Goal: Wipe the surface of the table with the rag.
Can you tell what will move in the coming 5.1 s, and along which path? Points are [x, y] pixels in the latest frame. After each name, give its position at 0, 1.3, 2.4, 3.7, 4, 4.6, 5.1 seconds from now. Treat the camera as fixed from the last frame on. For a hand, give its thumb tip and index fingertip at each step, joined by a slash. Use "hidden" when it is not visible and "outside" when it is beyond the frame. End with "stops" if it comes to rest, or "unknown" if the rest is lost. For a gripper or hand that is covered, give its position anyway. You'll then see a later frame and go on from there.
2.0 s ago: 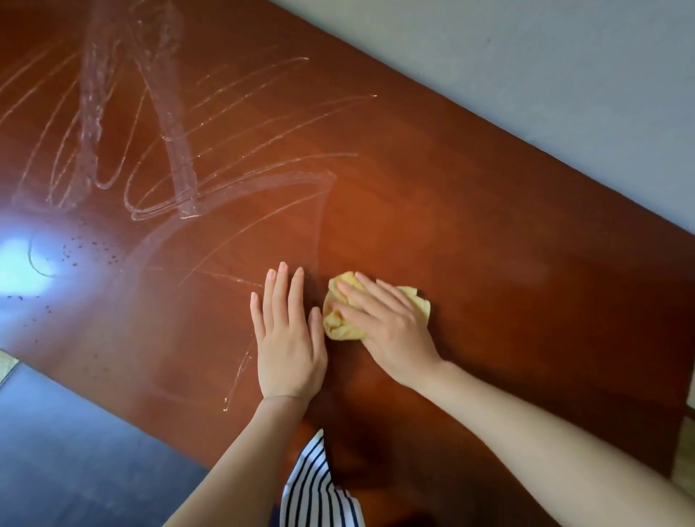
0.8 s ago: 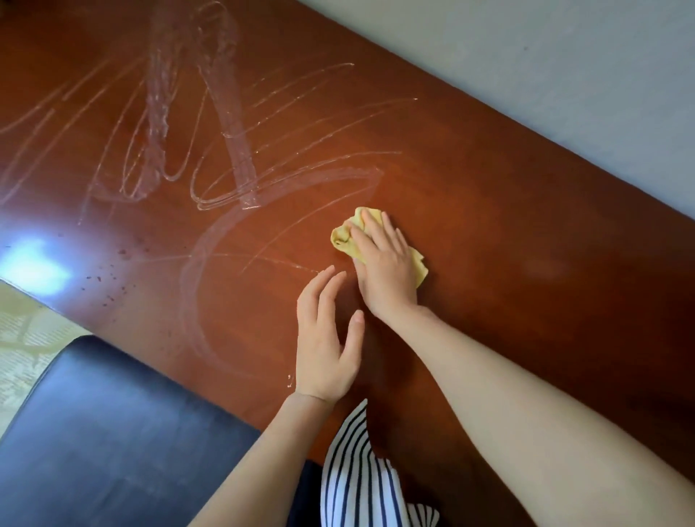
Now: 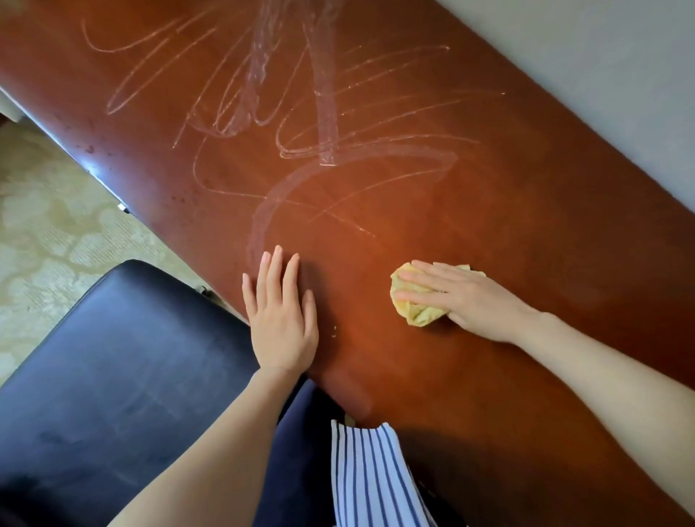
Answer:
yellow rag: [426, 292] [380, 378] [374, 292] [458, 173] [432, 264] [510, 318] [503, 196]
left hand: [304, 287]/[290, 256] [291, 296]/[288, 259] [301, 303]/[295, 269] [391, 268]/[396, 231] [391, 264]/[397, 229] stops
right hand: [450, 299]/[396, 286] [391, 376]/[349, 385] [383, 304]/[345, 280] [444, 177]/[445, 153] [416, 279]/[406, 251] [523, 332]/[488, 304] [490, 195]/[496, 168]

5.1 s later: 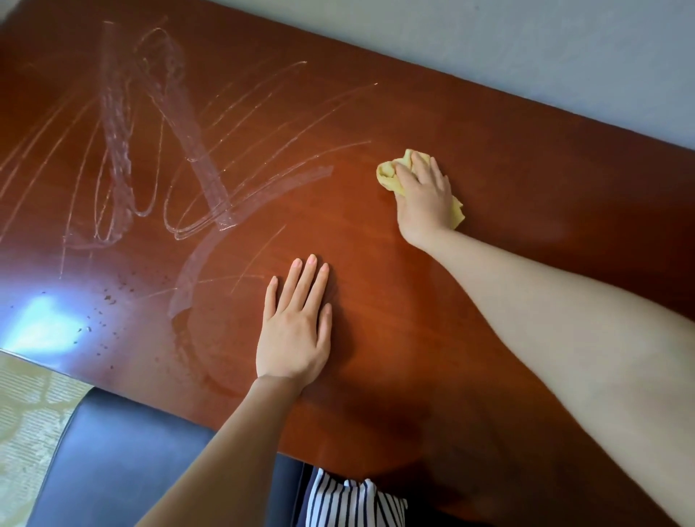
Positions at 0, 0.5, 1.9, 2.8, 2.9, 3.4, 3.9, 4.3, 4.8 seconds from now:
yellow rag: [414, 184] [372, 272] [345, 121] [417, 81] [409, 75] [365, 169] [440, 121] [353, 100] [299, 233]
left hand: [326, 300]/[324, 262] [325, 300]/[323, 261] [353, 230]/[342, 192] [351, 232]/[343, 200] [350, 232]/[343, 200] [352, 232]/[342, 201] [354, 231]/[344, 200] [342, 245]/[335, 209] [277, 326]/[254, 292]
right hand: [400, 188]/[396, 160] [371, 284]/[334, 266] [349, 126]/[315, 113] [428, 91]/[402, 69] [409, 83]/[390, 60] [371, 182]/[337, 167] [462, 134]/[428, 113] [356, 104]/[334, 83] [311, 239]/[265, 238]

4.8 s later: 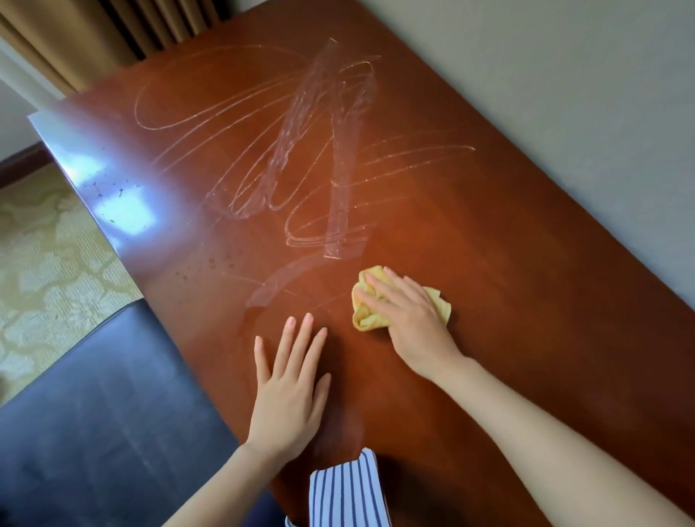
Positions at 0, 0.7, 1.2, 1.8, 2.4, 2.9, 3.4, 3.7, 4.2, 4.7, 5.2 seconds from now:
yellow rag: [389, 299] [480, 248] [385, 248] [407, 376] [442, 272] [291, 341] [366, 396] [391, 282] [289, 286] [321, 425] [343, 270]
left hand: [326, 371]/[324, 327] [328, 368]/[320, 329] [325, 366]/[317, 327] [323, 373]/[322, 339] [303, 407]/[264, 339] [270, 455]/[194, 352] [261, 456]/[203, 347] stops
right hand: [395, 309]/[359, 286] [508, 270]/[470, 237] [386, 253]/[362, 224] [417, 386]/[373, 369] [437, 277]/[430, 241] [295, 351]/[260, 320] [382, 406]/[340, 389] [406, 301]/[380, 269] [292, 290]/[260, 263] [335, 430]/[283, 440] [364, 281]/[325, 256]

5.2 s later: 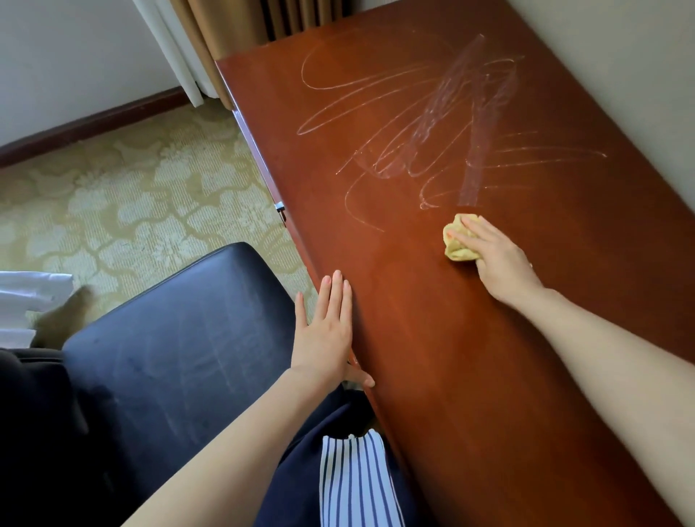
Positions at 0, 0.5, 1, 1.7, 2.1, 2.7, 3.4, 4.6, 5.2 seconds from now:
yellow rag: [468, 239] [400, 287] [489, 428] [611, 237] [528, 193] [561, 290] [635, 167] [665, 193] [520, 166]
left hand: [375, 383]/[342, 277] [371, 379]/[339, 276] [403, 376]/[362, 283] [470, 300]/[460, 207] [466, 298]/[458, 207] [504, 285]/[509, 198] [501, 287]/[538, 198] [502, 288]/[536, 197] [489, 279]/[500, 197]
right hand: [487, 252]/[454, 224] [399, 291]/[371, 266] [494, 438]/[454, 418] [618, 250]/[600, 216] [531, 196]/[512, 168] [562, 299]/[533, 279] [631, 173]/[629, 145] [669, 207]/[656, 169] [514, 169]/[498, 140]

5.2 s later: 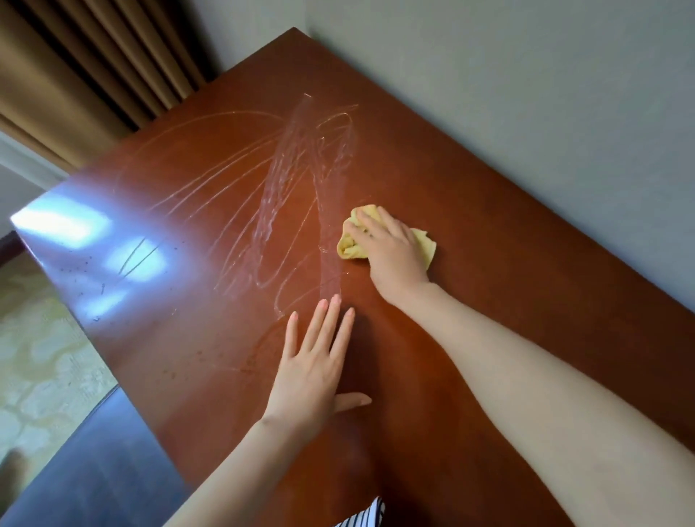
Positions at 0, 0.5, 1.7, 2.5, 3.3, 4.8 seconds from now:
yellow rag: [379, 236] [428, 349] [345, 338] [394, 259] [333, 435] [338, 490]
left hand: [375, 392]/[350, 301] [356, 412]/[318, 320] [320, 426]/[259, 346] [282, 494]/[198, 391] [277, 509]/[204, 389] outside/[165, 453]
right hand: [374, 242]/[347, 215] [444, 357]/[391, 352] [345, 350]/[306, 328] [391, 267]/[382, 237] [341, 455]/[296, 448] [357, 493]/[310, 526]

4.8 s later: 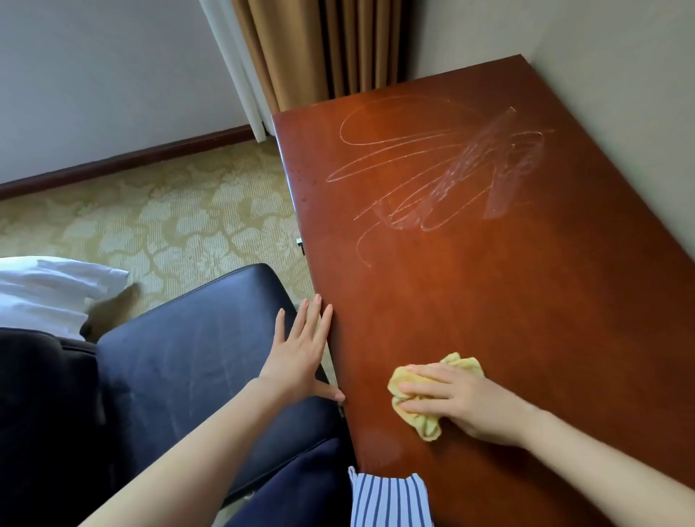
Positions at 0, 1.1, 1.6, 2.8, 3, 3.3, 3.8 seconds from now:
yellow rag: [429, 392] [377, 386] [461, 357] [398, 327] [446, 293] [464, 219] [366, 243]
left hand: [348, 395]/[327, 300] [317, 355]/[326, 302] [343, 315]/[327, 264] [343, 322]/[315, 247] stops
right hand: [440, 405]/[402, 402] [372, 403]/[341, 382] [476, 365]/[434, 353] [405, 337]/[370, 330] [462, 303]/[425, 293] [469, 229]/[448, 205] [366, 246]/[340, 228]

